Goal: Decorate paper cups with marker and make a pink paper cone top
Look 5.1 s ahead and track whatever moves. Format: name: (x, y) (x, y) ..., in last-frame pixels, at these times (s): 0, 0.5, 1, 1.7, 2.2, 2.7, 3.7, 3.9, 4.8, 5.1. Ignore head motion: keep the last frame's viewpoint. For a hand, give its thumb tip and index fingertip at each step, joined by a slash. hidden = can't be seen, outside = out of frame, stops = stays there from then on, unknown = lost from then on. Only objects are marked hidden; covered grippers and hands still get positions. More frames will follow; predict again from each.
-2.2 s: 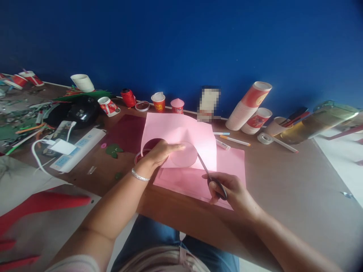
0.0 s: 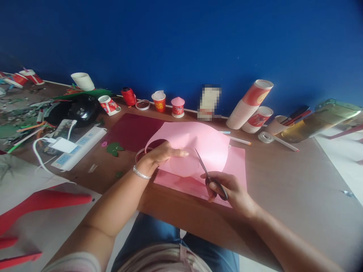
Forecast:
black-handled scissors: (207, 174) (206, 173) (206, 174) (207, 174) (207, 174) (208, 175) (208, 175) (208, 175) (212, 169) (216, 164)
pink paper sheet with round cutout: (192, 144) (192, 145) (192, 145) (192, 145) (193, 145) (194, 145) (194, 144) (194, 142) (204, 146) (208, 148)
left hand: (191, 154)/(170, 156) (192, 157)/(167, 155) (189, 157)/(166, 154) (187, 156)/(172, 157) (188, 157)/(170, 157) (188, 156)/(167, 156) (184, 157)/(163, 153) (185, 155)/(168, 155) unknown
right hand: (208, 181)/(201, 180) (208, 180)/(201, 180) (207, 181)/(201, 180) (209, 179)/(200, 179) (209, 180)/(201, 180) (209, 180)/(208, 188) (210, 183)/(210, 191) (209, 182)/(209, 189) (214, 173)/(204, 172) (217, 170)/(207, 167)

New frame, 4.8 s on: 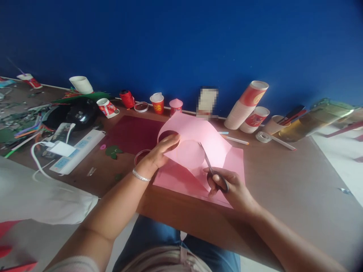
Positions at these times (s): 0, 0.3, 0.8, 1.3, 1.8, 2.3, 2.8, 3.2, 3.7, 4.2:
pink paper sheet with round cutout: (202, 147) (206, 149) (205, 155) (209, 157) (209, 157) (209, 157) (210, 158) (209, 158) stops

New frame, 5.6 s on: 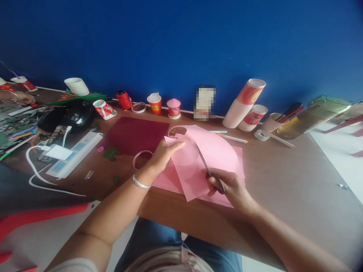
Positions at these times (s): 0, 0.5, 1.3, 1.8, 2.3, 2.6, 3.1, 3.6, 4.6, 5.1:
pink paper sheet with round cutout: (201, 158) (198, 155) (196, 157) (193, 157) (198, 164) (199, 164) (199, 164) (199, 164) (198, 164) (196, 165)
left hand: (186, 142)/(183, 150) (186, 142)/(183, 147) (186, 142)/(187, 142) (183, 140)/(185, 137) (189, 147)/(189, 147) (190, 150)/(188, 148) (190, 150)/(188, 148) (190, 149)/(188, 152) (188, 149)/(189, 144) (187, 148)/(188, 143)
right hand: (208, 176)/(201, 174) (209, 176)/(201, 174) (208, 178)/(201, 177) (210, 179)/(201, 180) (210, 179)/(201, 177) (210, 179)/(202, 180) (210, 179)/(203, 181) (209, 180)/(203, 181) (209, 180)/(210, 188) (209, 180)/(209, 188)

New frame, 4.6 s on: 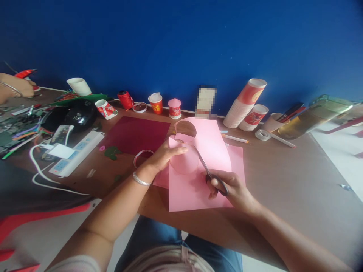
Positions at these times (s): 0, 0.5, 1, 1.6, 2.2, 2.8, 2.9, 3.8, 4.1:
pink paper sheet with round cutout: (199, 163) (196, 165) (196, 164) (194, 166) (194, 168) (194, 168) (194, 167) (193, 169) (194, 170)
right hand: (209, 179)/(210, 187) (210, 179)/(210, 187) (210, 178)/(207, 185) (210, 178)/(211, 187) (208, 178)/(203, 180) (209, 177)/(210, 186) (209, 177)/(211, 186) (208, 178)/(208, 185) (207, 179)/(200, 174)

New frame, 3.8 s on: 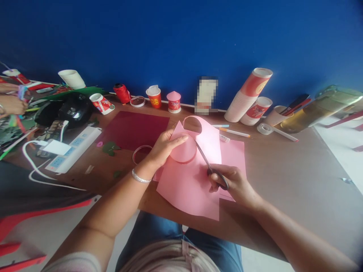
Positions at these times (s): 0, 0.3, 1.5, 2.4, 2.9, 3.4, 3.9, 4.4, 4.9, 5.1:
pink paper sheet with round cutout: (193, 165) (194, 166) (193, 167) (194, 170) (194, 172) (194, 172) (193, 173) stops
left hand: (189, 137)/(190, 136) (191, 139)/(193, 137) (191, 140)/(192, 139) (192, 143)/(194, 141) (193, 146)/(196, 144) (193, 146)/(194, 146) (192, 144)/(187, 148) stops
right hand: (209, 174)/(209, 180) (208, 174)/(201, 169) (208, 175)/(201, 172) (208, 178)/(201, 172) (207, 177)/(202, 174) (208, 177)/(203, 175) (208, 178)/(201, 174) stops

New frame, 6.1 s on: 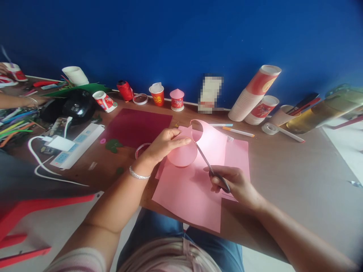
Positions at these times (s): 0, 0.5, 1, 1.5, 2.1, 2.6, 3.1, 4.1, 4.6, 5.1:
left hand: (194, 141)/(187, 145) (194, 141)/(188, 145) (197, 146)/(177, 149) (197, 147)/(182, 151) (198, 150)/(186, 154) (198, 150)/(188, 155) (198, 150)/(195, 154) (197, 149)/(183, 152) (197, 149)/(183, 152) (196, 146)/(187, 150)

